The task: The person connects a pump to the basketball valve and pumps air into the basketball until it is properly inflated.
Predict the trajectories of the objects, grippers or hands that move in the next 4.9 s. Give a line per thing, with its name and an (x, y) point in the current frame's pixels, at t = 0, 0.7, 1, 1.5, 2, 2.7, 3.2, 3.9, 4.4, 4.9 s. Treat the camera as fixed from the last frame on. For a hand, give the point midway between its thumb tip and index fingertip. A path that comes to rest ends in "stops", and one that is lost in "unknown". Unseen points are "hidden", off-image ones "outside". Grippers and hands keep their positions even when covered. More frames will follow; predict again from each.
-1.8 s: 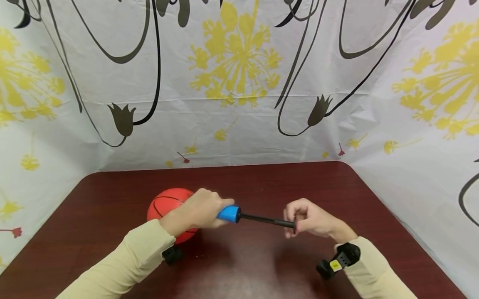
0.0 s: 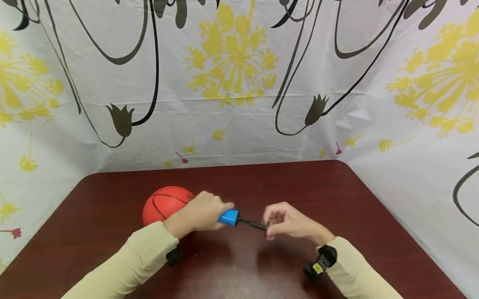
small red basketball: (169, 213) (169, 210) (175, 215) (174, 212) (171, 211) (170, 211) (180, 212) (179, 207) (167, 206) (179, 209)
right hand: (271, 230) (280, 230) (263, 230) (273, 229) (293, 229) (287, 230) (264, 227) (263, 231) (285, 230) (264, 225)

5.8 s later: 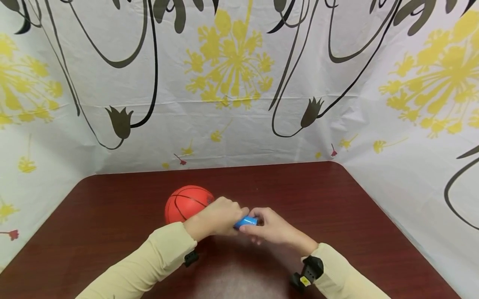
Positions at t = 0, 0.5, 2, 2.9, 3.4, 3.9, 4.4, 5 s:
small red basketball: (190, 211) (205, 204) (217, 193) (215, 189) (214, 193) (217, 196) (184, 179) (211, 184)
blue hand pump: (239, 220) (246, 212) (252, 221) (251, 219) (254, 224) (260, 230) (296, 237) (295, 234)
left hand: (246, 225) (233, 198) (219, 192) (224, 191) (224, 193) (228, 199) (196, 181) (221, 192)
right hand: (248, 227) (257, 220) (243, 218) (242, 215) (246, 224) (252, 232) (283, 235) (286, 225)

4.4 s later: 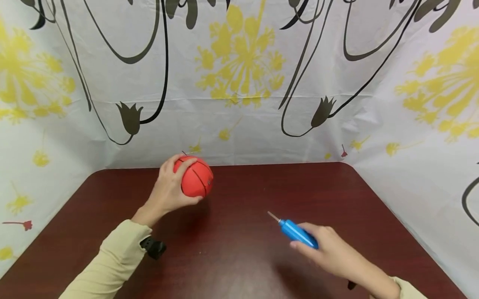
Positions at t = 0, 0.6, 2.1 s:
small red basketball: (193, 177) (219, 183) (216, 199)
blue hand pump: (306, 240) (304, 237) (270, 217)
left hand: (205, 180) (229, 191) (223, 193)
right hand: (292, 237) (296, 227) (268, 208)

